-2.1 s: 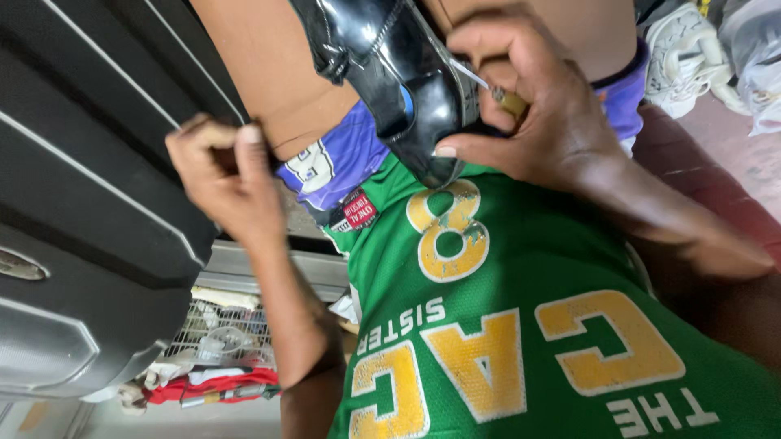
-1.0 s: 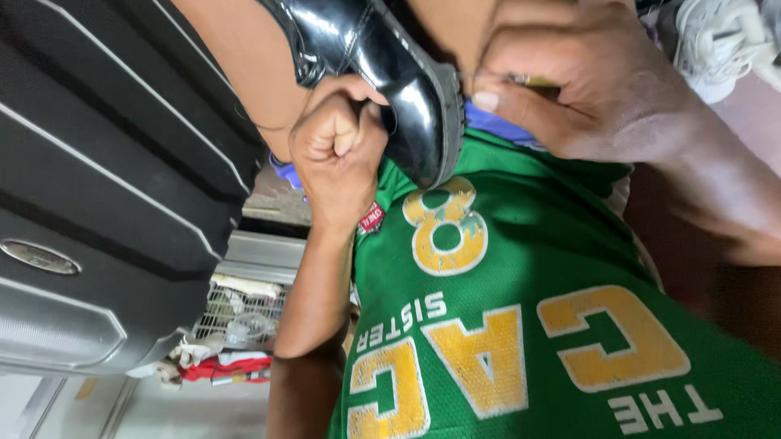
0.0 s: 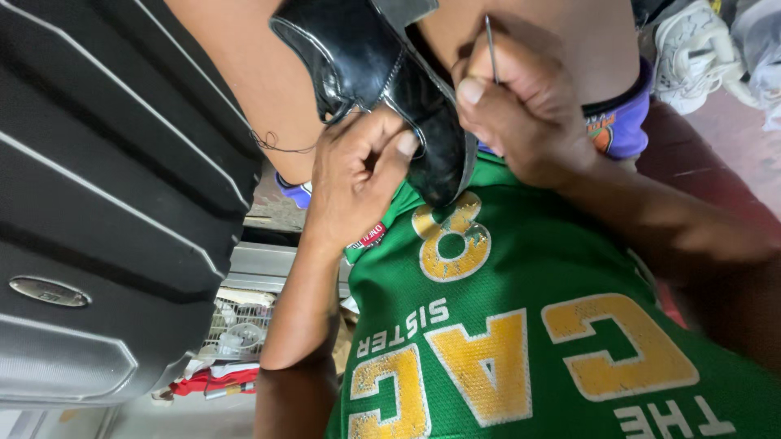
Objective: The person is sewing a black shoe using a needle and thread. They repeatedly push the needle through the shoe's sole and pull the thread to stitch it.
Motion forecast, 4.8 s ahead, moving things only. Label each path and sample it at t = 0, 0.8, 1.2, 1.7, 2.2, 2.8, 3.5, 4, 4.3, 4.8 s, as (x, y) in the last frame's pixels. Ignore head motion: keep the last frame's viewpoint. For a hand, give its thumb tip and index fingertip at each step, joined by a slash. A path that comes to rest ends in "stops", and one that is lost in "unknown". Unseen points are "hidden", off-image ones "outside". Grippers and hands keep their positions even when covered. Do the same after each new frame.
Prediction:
glossy black shoe: (384, 71) (366, 81) (362, 80) (365, 73) (373, 68) (370, 74) (375, 76) (376, 66) (385, 69) (387, 77)
sewing awl with brass-colored handle: (495, 76) (468, 126) (450, 129) (442, 119) (454, 117) (457, 117) (445, 115) (482, 95) (511, 85) (512, 82)
black thread: (278, 144) (257, 128) (257, 128) (257, 128) (257, 128) (257, 128) (257, 128) (261, 114) (257, 118) (256, 126)
left hand: (422, 143)/(389, 151) (398, 146)/(401, 126) (400, 148)/(401, 127) (409, 141)/(402, 124) (415, 136)/(398, 136) (402, 145)/(383, 131) (403, 136)/(391, 112) (351, 150)/(342, 149) (258, 147)/(250, 140) (342, 150)/(336, 149)
right hand: (464, 84)/(486, 110) (487, 129)/(455, 115) (490, 136)/(459, 117) (504, 140)/(467, 116) (512, 150)/(470, 105) (491, 106)/(462, 110) (472, 115)/(468, 112) (470, 106)/(468, 94) (481, 95)/(470, 87) (483, 95)/(473, 85)

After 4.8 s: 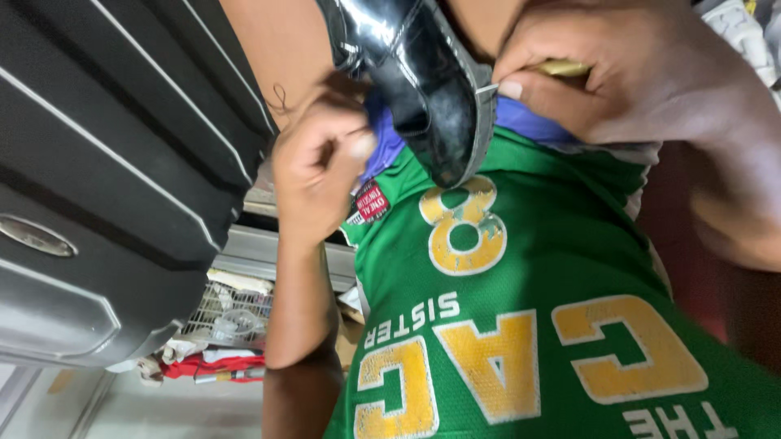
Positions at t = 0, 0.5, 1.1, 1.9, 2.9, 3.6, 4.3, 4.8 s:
glossy black shoe: (412, 61) (405, 56) (406, 51) (409, 49) (395, 51) (395, 36) (358, 67) (361, 86)
sewing awl with brass-colored handle: (539, 71) (487, 89) (484, 93) (517, 69) (519, 60) (517, 79) (498, 109) (484, 133)
black thread: (281, 100) (305, 102) (309, 94) (307, 103) (296, 114) (322, 92) (346, 73) (346, 73)
left hand: (363, 132)/(356, 131) (405, 104)/(417, 102) (425, 116)/(424, 124) (435, 102)/(431, 96) (422, 97)/(398, 123) (496, 111)/(478, 85) (358, 125)/(353, 106) (398, 151)/(396, 130)
right hand: (510, 83)/(499, 73) (503, 89)/(495, 85) (510, 93)/(516, 82) (503, 97)/(554, 60) (541, 87)/(529, 57) (524, 90)/(574, 76) (436, 126)/(427, 92) (428, 151)/(427, 109)

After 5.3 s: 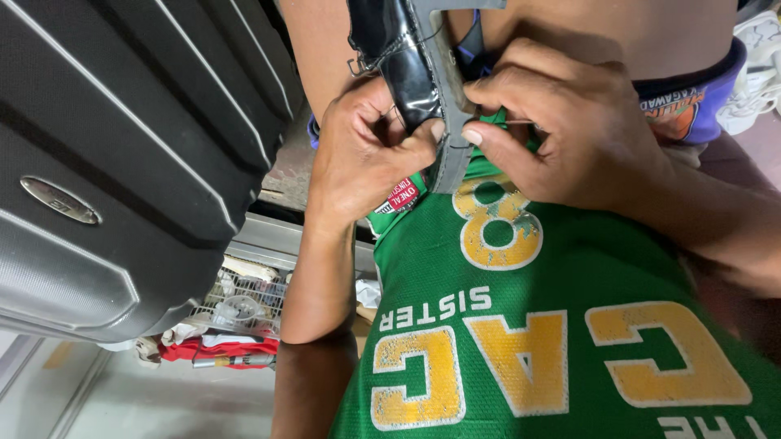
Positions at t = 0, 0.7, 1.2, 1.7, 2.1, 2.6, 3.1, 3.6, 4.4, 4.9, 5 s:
glossy black shoe: (415, 63) (412, 58) (411, 65) (407, 63) (407, 60) (393, 76) (381, 81) (375, 75) (383, 73) (411, 62) (421, 61)
sewing awl with brass-colored handle: (525, 122) (532, 111) (534, 115) (525, 112) (527, 112) (532, 104) (532, 110) (538, 105) (545, 116) (563, 115) (566, 108)
black thread: (398, 49) (398, 49) (398, 49) (398, 49) (398, 49) (398, 49) (398, 49) (374, 138) (347, 63) (360, 57) (366, 56)
left hand: (435, 129)/(439, 110) (427, 120)/(386, 131) (426, 125)/(405, 123) (428, 119)/(395, 122) (429, 115)/(413, 116) (407, 127)/(417, 114) (410, 128)/(409, 131) (370, 156)/(349, 143) (411, 141)/(428, 94) (431, 132)/(447, 77) (439, 133)/(458, 75)
right hand: (469, 131)/(472, 93) (459, 126)/(469, 89) (462, 124)/(474, 94) (460, 121)/(466, 92) (458, 124)/(465, 95) (458, 133)/(471, 92) (461, 129)/(464, 95) (463, 127)/(480, 96) (486, 117)/(496, 114) (494, 113)/(501, 106) (503, 109)/(510, 107)

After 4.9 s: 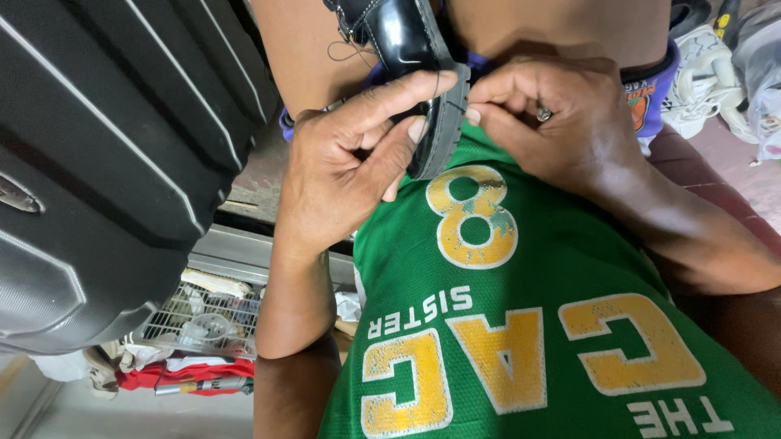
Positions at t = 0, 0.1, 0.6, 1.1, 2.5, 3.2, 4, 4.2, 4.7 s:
glossy black shoe: (410, 49) (421, 48) (454, 36) (462, 35) (461, 28) (443, 45) (443, 45) (443, 45) (428, 63)
sewing awl with brass-colored handle: (542, 113) (545, 106) (564, 101) (583, 84) (602, 73) (600, 75) (584, 69) (591, 76) (570, 65)
black thread: (348, 51) (353, 50) (361, 51) (365, 50) (496, 62) (322, 109) (313, 69) (321, 53) (300, 72)
left hand: (420, 127)/(436, 72) (427, 127)/(446, 71) (444, 121)/(464, 59) (452, 123)/(473, 57) (394, 82)/(383, 97) (262, 98)/(262, 102) (255, 74)/(249, 91) (194, 79)/(191, 94) (448, 65)/(412, 83)
right hand: (477, 111)/(484, 105) (485, 108)/(492, 105) (504, 99)/(504, 73) (522, 106)/(519, 102) (565, 75)/(562, 72) (561, 70)/(565, 66) (548, 81)/(555, 76) (553, 84)/(561, 78) (540, 87)/(546, 62)

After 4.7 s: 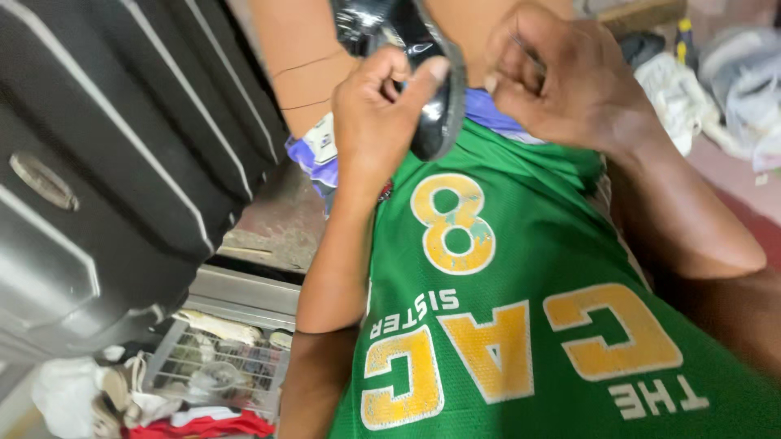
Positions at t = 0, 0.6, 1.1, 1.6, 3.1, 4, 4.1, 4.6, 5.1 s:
glossy black shoe: (405, 43) (390, 21) outside outside outside (423, 4) outside outside (429, 7)
sewing awl with brass-colored handle: (535, 61) (534, 85) (469, 81) (470, 77) hidden (472, 71) (473, 82) (523, 96) (517, 90)
black thread: (305, 83) (314, 63) stops
left hand: (432, 69)/(402, 86) (414, 99)/(381, 123) (427, 96)/(387, 111) (447, 89)/(411, 102) (436, 84)/(433, 72) (450, 80)/(426, 78) (450, 75)/(441, 72) (445, 81)/(445, 77) (441, 84)/(438, 80)
right hand: (511, 81)/(514, 60) (507, 89)/(495, 64) (498, 88)/(474, 66) (514, 107)/(497, 80) (507, 97)/(480, 73) (504, 91)/(480, 72) (509, 96)/(482, 72) (493, 94)/(494, 90) (487, 90)/(482, 82)

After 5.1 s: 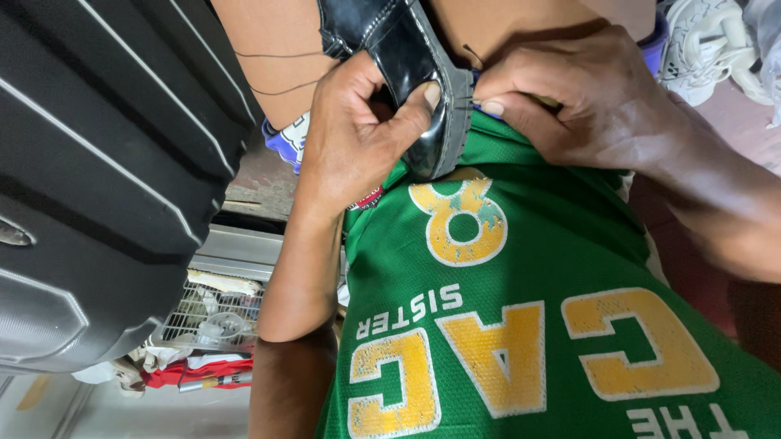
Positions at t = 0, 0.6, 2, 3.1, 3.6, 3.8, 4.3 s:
sewing awl with brass-colored handle: (525, 100) (476, 111) (476, 107) (536, 83) (536, 72) (530, 79) (477, 95)
black thread: (281, 73) (281, 73) (281, 73) (281, 73) (290, 53) (279, 64) (284, 66)
left hand: (431, 93)/(428, 89) (433, 109)/(426, 106) (437, 115)/(432, 84) (397, 109)/(390, 99) (289, 105)/(307, 93) (381, 83)/(389, 88) (415, 103)/(432, 90)
right hand: (488, 100)/(482, 92) (489, 113)/(480, 103) (497, 108)/(486, 97) (509, 95)/(506, 84) (508, 88)/(513, 77) (506, 89)/(507, 80) (507, 108)/(500, 88)

